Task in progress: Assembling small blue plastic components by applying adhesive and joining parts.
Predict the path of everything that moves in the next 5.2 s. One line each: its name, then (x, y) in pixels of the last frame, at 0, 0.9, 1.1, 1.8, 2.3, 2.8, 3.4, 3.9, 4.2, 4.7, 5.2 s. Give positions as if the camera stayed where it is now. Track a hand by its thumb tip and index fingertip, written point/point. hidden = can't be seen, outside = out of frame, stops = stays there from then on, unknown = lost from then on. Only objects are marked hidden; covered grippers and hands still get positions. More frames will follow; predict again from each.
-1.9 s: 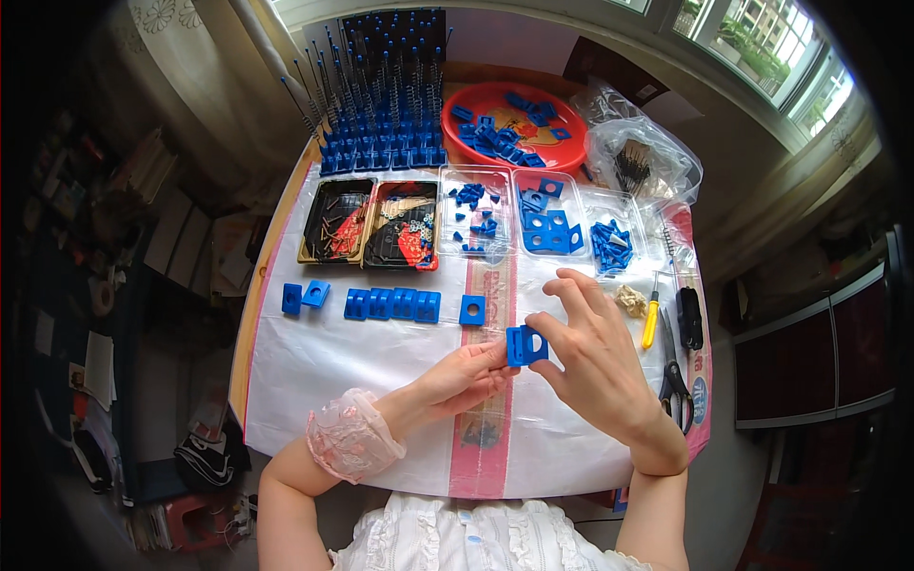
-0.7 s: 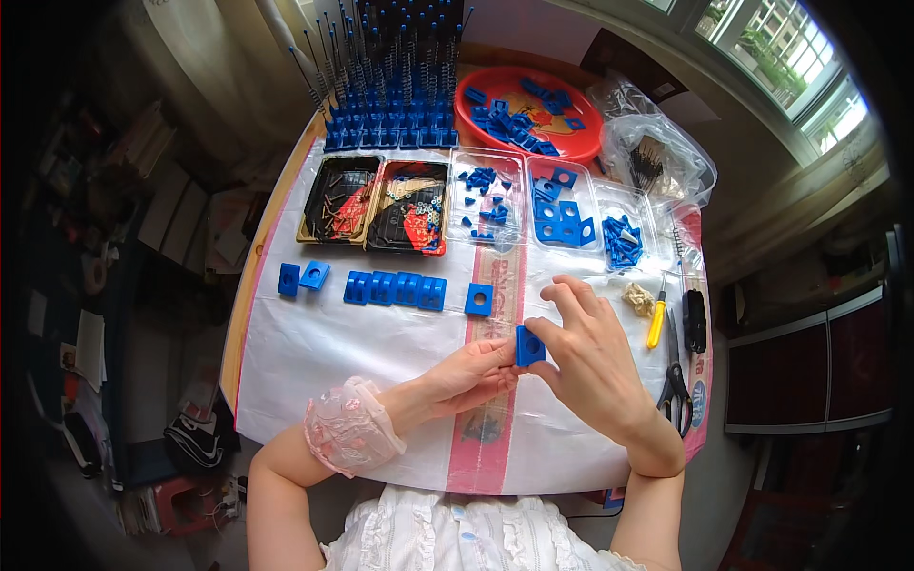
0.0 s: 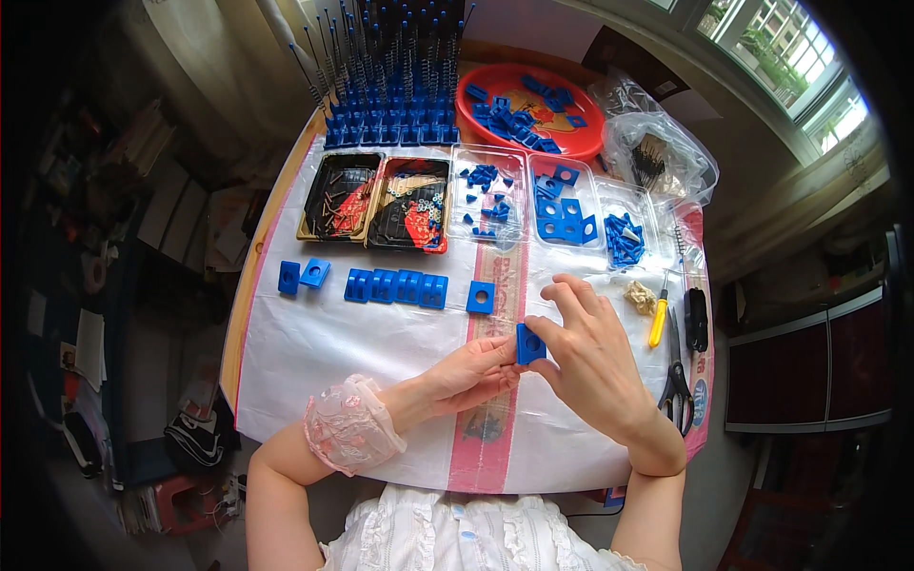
left hand: (517, 341)/(532, 348) (516, 338)/(532, 344) (515, 339)/(531, 343) (515, 340)/(531, 338) (516, 341)/(532, 335) (515, 341)/(531, 330) stops
right hand: (542, 361)/(538, 325) (550, 348)/(542, 328) (550, 348)/(540, 327) (544, 352)/(539, 326) (541, 353)/(539, 326) (541, 350)/(537, 326) (547, 343)/(535, 323) (545, 343)/(531, 321) (539, 346)/(533, 322) (536, 349)/(531, 321) (531, 347)/(524, 310)

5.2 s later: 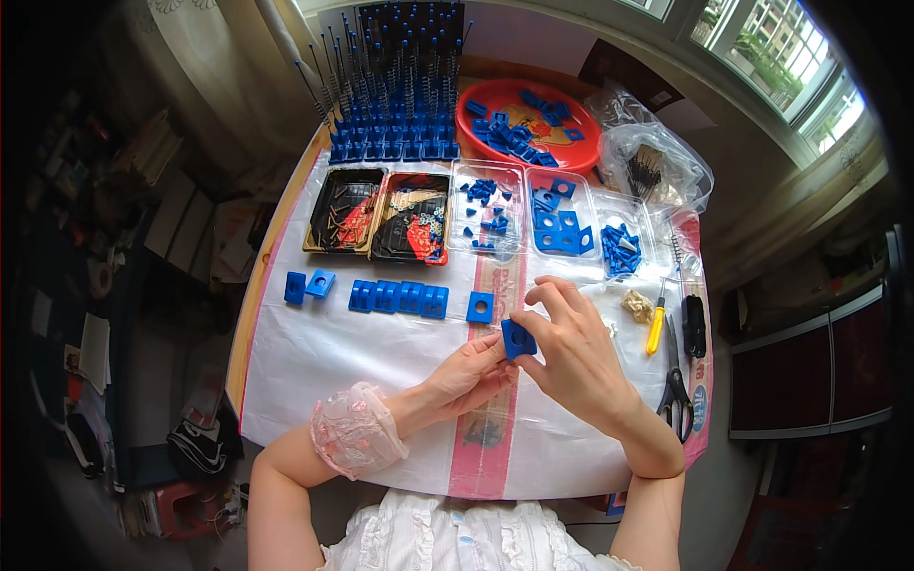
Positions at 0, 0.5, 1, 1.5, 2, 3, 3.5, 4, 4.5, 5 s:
right hand: (529, 354)/(521, 318) (580, 332)/(585, 287) (528, 362)/(535, 322) (524, 366)/(526, 324) (522, 365)/(522, 326) (522, 369)/(526, 329) (564, 328)/(555, 315) (532, 343)/(531, 346) stops

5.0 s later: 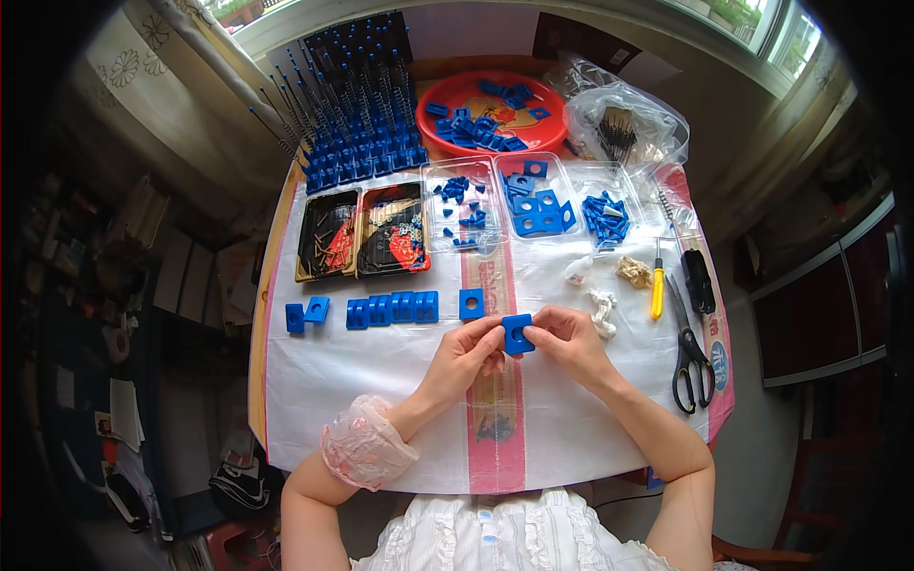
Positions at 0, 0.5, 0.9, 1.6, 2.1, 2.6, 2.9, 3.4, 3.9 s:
left hand: (499, 329)/(515, 321) (507, 338)/(518, 324) (508, 338)/(519, 321) (509, 338)/(521, 323) (506, 336)/(519, 325) (506, 335)/(520, 324) (505, 335)/(520, 324) (507, 337)/(519, 327) (510, 348)/(520, 324)

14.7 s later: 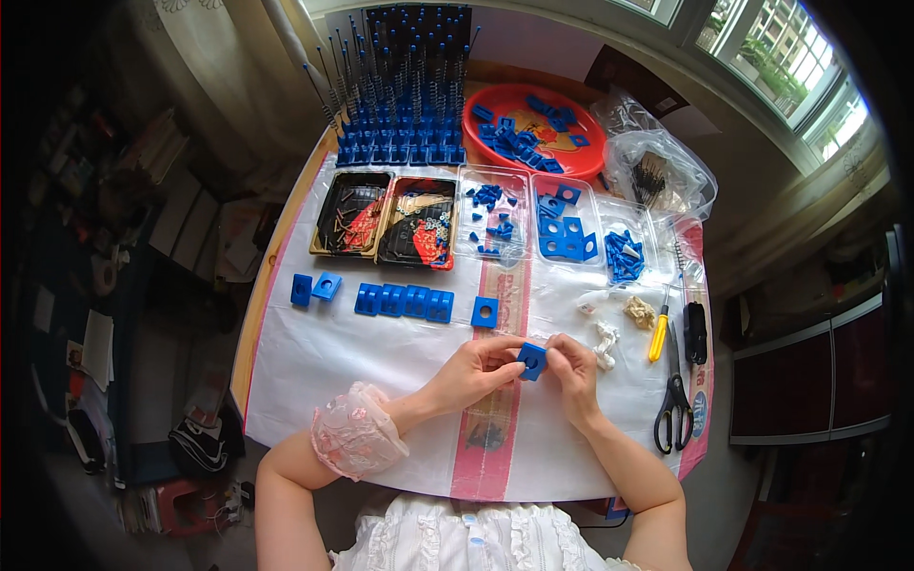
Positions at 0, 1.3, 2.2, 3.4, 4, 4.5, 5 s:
blue plastic bracket assembly with round hole: (531, 361) (302, 323) stops
blue square plate with round hole: (486, 313) (486, 313) (486, 313) (516, 334) (537, 353) (532, 353) (525, 341)
left hand: (522, 366)/(537, 345) (298, 321)/(293, 319) (466, 333)/(467, 308) (503, 351)/(514, 315) (522, 349)/(535, 353) (520, 350)/(539, 349) (511, 338)/(529, 340)
right hand: (548, 351)/(544, 359) (553, 340)/(535, 356) (551, 339)/(533, 354) (544, 342)/(534, 352) (548, 339)/(544, 347) (560, 340)/(560, 347) (600, 307)/(622, 291)

